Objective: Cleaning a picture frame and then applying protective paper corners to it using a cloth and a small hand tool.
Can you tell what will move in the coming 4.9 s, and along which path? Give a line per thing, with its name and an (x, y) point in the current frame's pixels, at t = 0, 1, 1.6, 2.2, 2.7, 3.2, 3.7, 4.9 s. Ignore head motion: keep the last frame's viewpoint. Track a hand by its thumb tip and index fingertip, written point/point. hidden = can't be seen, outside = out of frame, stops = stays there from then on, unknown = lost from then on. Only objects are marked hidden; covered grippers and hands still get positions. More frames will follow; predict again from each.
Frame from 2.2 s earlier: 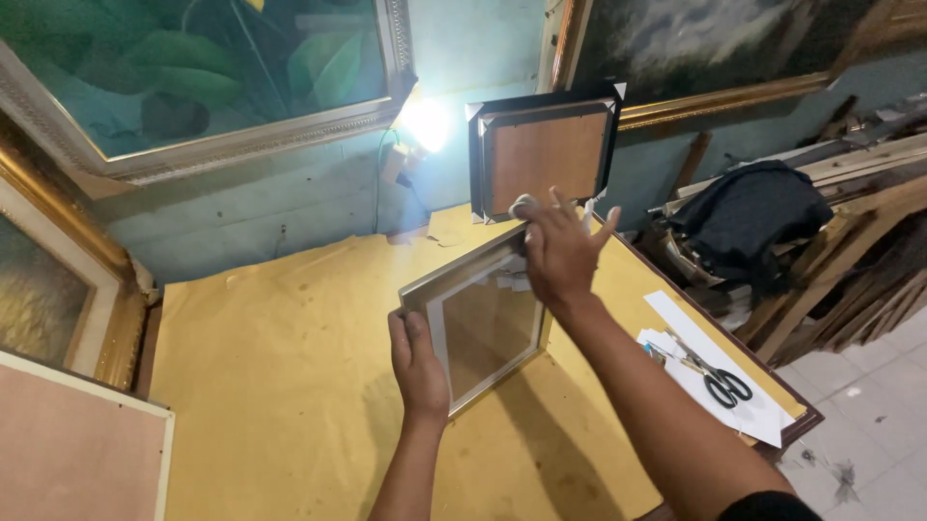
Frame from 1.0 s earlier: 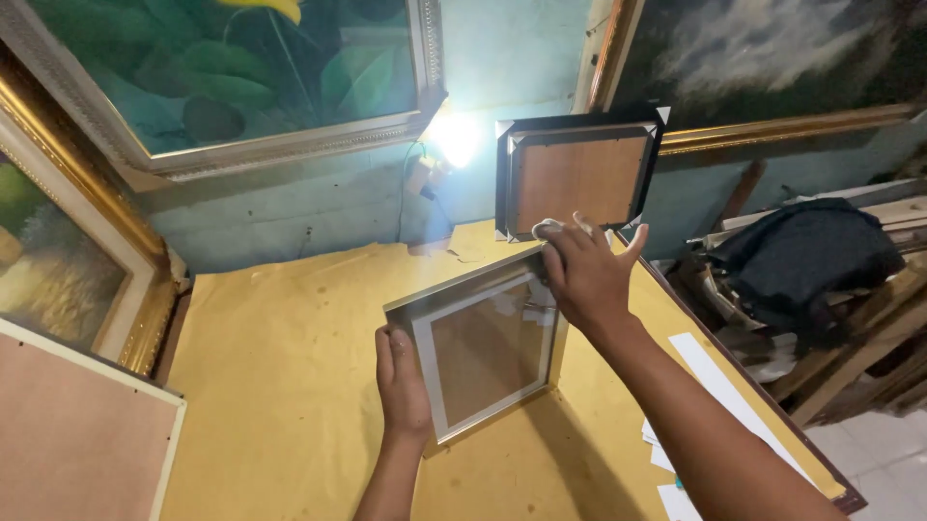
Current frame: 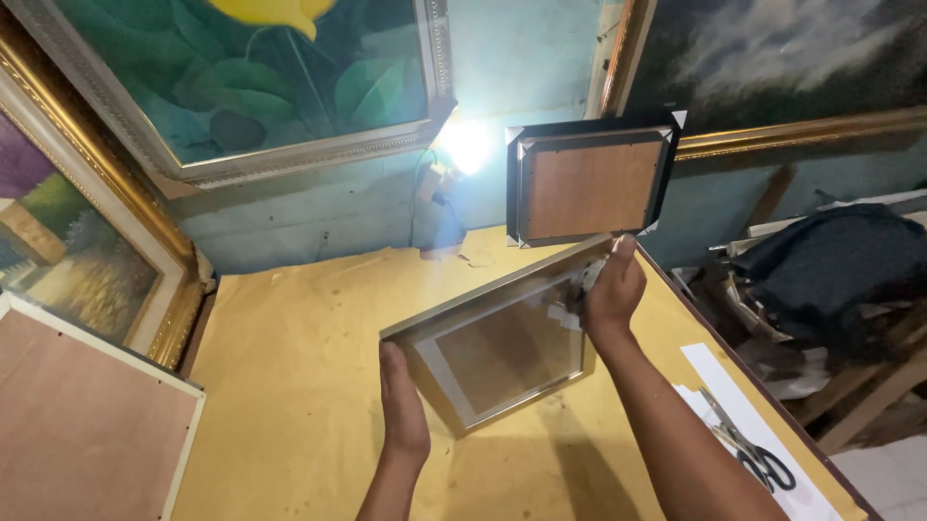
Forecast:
gold picture frame with white mat: (503, 340) (507, 367) (489, 372) (492, 371) (506, 366) (492, 379) (489, 378) (575, 330)
grey cleaning cloth: (594, 272) (597, 285) (553, 290) (449, 328) (406, 343) (471, 323) (610, 292) (711, 269)
left hand: (383, 347)/(398, 321) (408, 354)/(416, 384) (386, 378)/(407, 389) (384, 378)/(397, 372) (383, 380)/(388, 398) (380, 375)/(397, 398) (379, 378)/(395, 399) (414, 392)/(458, 375)
right hand: (632, 240)/(604, 268) (598, 276)/(595, 302) (542, 304)/(535, 292) (439, 353)/(434, 325) (400, 376)/(399, 339) (465, 343)/(465, 319) (576, 294)/(570, 289) (708, 199)/(667, 231)

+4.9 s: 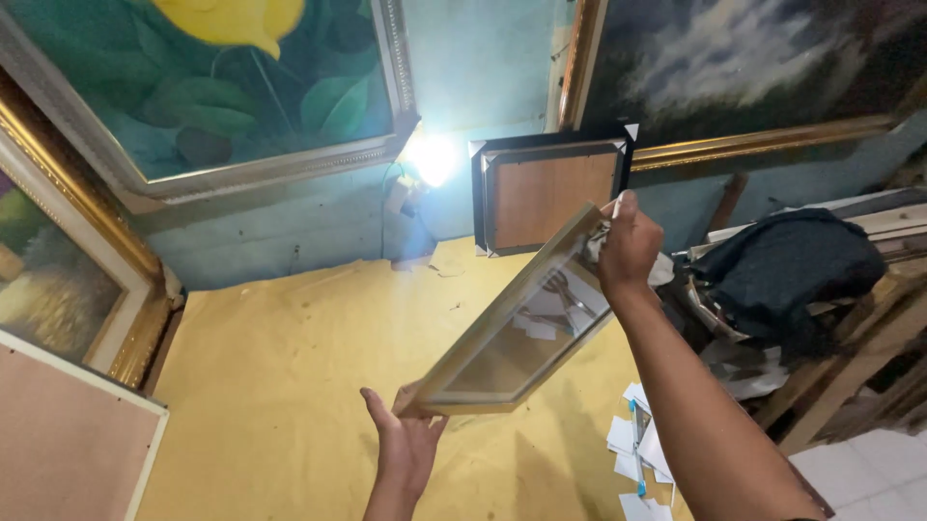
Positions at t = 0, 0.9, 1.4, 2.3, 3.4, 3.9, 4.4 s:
gold picture frame with white mat: (519, 326) (469, 357) (467, 365) (490, 359) (473, 357) (475, 360) (492, 355)
grey cleaning cloth: (637, 263) (535, 285) (565, 259) (470, 311) (508, 285) (578, 266) (582, 263)
left hand: (368, 391)/(413, 375) (391, 335)/(413, 335) (393, 338)/(406, 356) (394, 340)/(411, 335) (391, 323)/(395, 316) (392, 323)/(407, 312) (399, 333)/(421, 347)
right hand: (630, 200)/(600, 231) (446, 299)/(435, 299) (518, 266)/(510, 276) (383, 321)/(385, 312) (413, 294)/(418, 296) (497, 269)/(497, 271) (580, 251)/(565, 263)

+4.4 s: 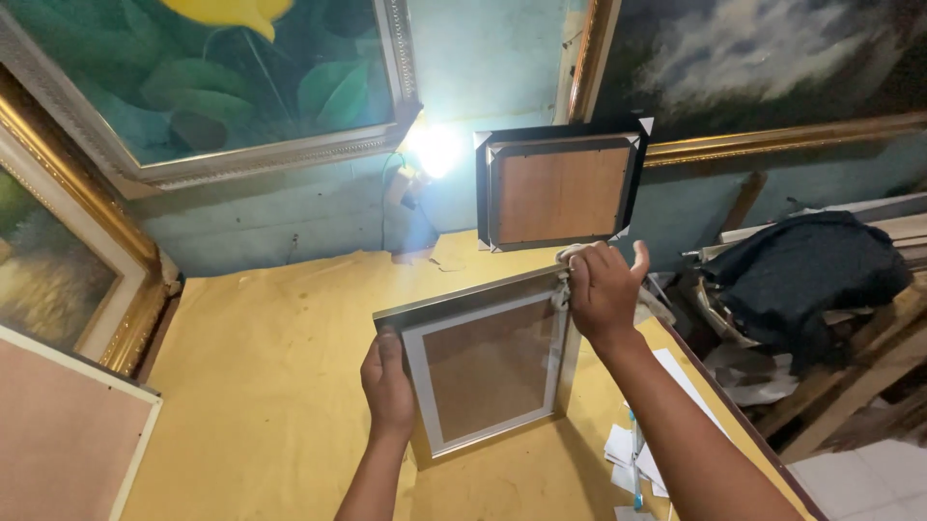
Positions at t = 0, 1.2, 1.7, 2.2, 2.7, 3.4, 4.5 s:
gold picture frame with white mat: (482, 362) (475, 368) (446, 379) (409, 399) (424, 393) (425, 394) (439, 419)
grey cleaning cloth: (582, 268) (580, 308) (481, 350) (542, 326) (533, 321) (544, 315) (573, 375)
left hand: (385, 334)/(408, 350) (391, 350)/(388, 387) (327, 381)/(334, 410) (312, 387)/(312, 417) (321, 387)/(331, 401) (309, 396)/(321, 418) (355, 448)/(331, 461)
right hand: (580, 255)/(565, 266) (520, 288)/(512, 311) (354, 349)/(350, 336) (448, 327)/(447, 330) (459, 331)/(467, 332) (507, 330)/(497, 325) (529, 433)/(537, 423)

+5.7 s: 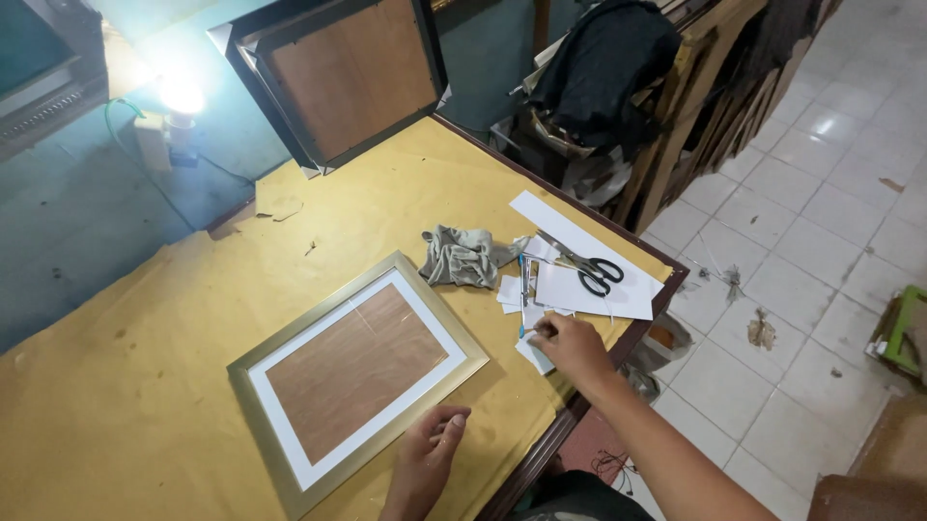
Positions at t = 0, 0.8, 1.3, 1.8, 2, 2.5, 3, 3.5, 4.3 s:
small white paper piece: (510, 291) (510, 291) (510, 291) (514, 298) (513, 295) (499, 326) (490, 344) (497, 344) (488, 354)
small white paper piece: hidden hidden hidden hidden hidden (521, 295) (520, 304) (504, 337) (493, 348)
left hand: (458, 418)/(471, 418) (487, 382)/(494, 384) (487, 385)/(492, 386) (478, 394)/(485, 393) (477, 394)/(487, 394) (493, 342)/(482, 340) (486, 349)/(478, 350) (490, 343)/(493, 339) (487, 360)/(485, 348)
right hand: (533, 339)/(538, 330) (534, 292)/(525, 279) (525, 307)/(513, 279) (530, 310)/(510, 289) (528, 309)/(518, 293) (497, 311)/(507, 331) (526, 320)/(516, 284) (510, 328)/(508, 319) (536, 306)/(540, 297)

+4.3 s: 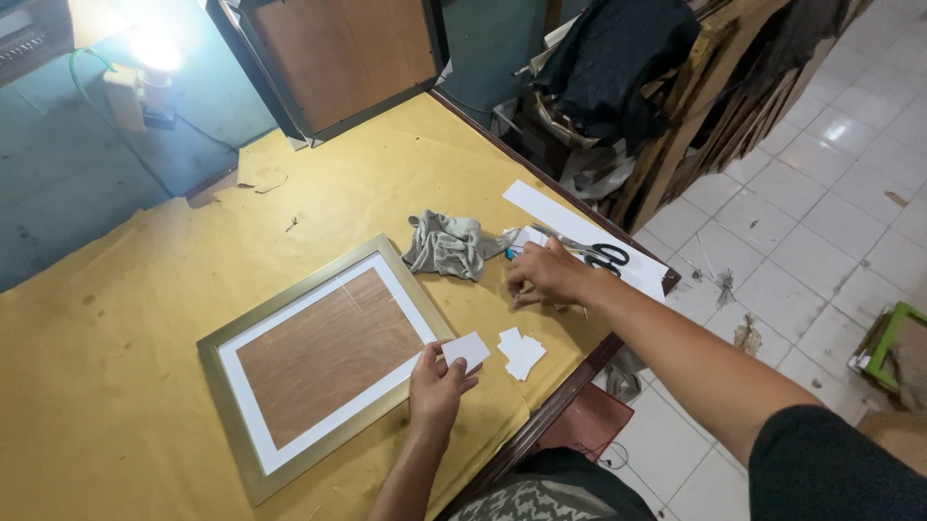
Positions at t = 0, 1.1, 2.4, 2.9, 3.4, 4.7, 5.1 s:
gold picture frame with white mat: (329, 357) (329, 357) (286, 362) (308, 355) (252, 392) (223, 377) (228, 376)
small white paper piece: (462, 355) (482, 341) stops
small white paper piece: (468, 349) (493, 336) (493, 336) (493, 336) (503, 328) (381, 281) (381, 276)
left hand: (460, 361)/(459, 349) (422, 342)/(419, 334) (54, 463)/(104, 461) (194, 367)/(74, 368) (399, 298)/(377, 283) (369, 293)/(380, 266) (382, 296)/(379, 271)
right hand: (518, 307)/(523, 298) (514, 310)/(514, 289) (398, 252)/(382, 271) (427, 273)/(420, 261) (498, 327)/(510, 305) (408, 282)/(419, 264) (409, 279)/(423, 263)

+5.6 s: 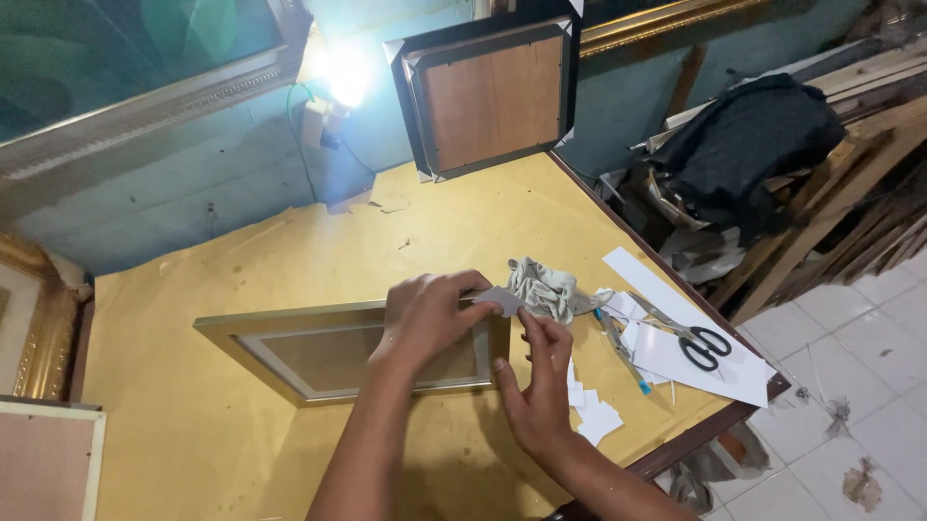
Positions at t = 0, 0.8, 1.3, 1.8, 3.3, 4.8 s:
gold picture frame with white mat: (355, 352) (354, 352) (354, 365) (348, 368) (349, 409) (351, 428)
blue and metal stapler: (621, 349) (621, 349) (621, 349) (593, 329) (524, 374) (540, 405)
small white paper piece: (498, 301) (498, 300) (502, 319) (503, 330) (517, 394) (524, 430)
left hand: (494, 303)/(484, 298) (496, 303)/(506, 286) (496, 320)/(501, 309) (497, 334)/(498, 319) (511, 397)/(510, 380) (499, 412)/(509, 416)
right hand: (504, 358)/(522, 312) (505, 314)/(500, 298) (577, 338)/(593, 311) (598, 328)/(604, 326) (544, 388)/(522, 350) (528, 428)/(515, 392)

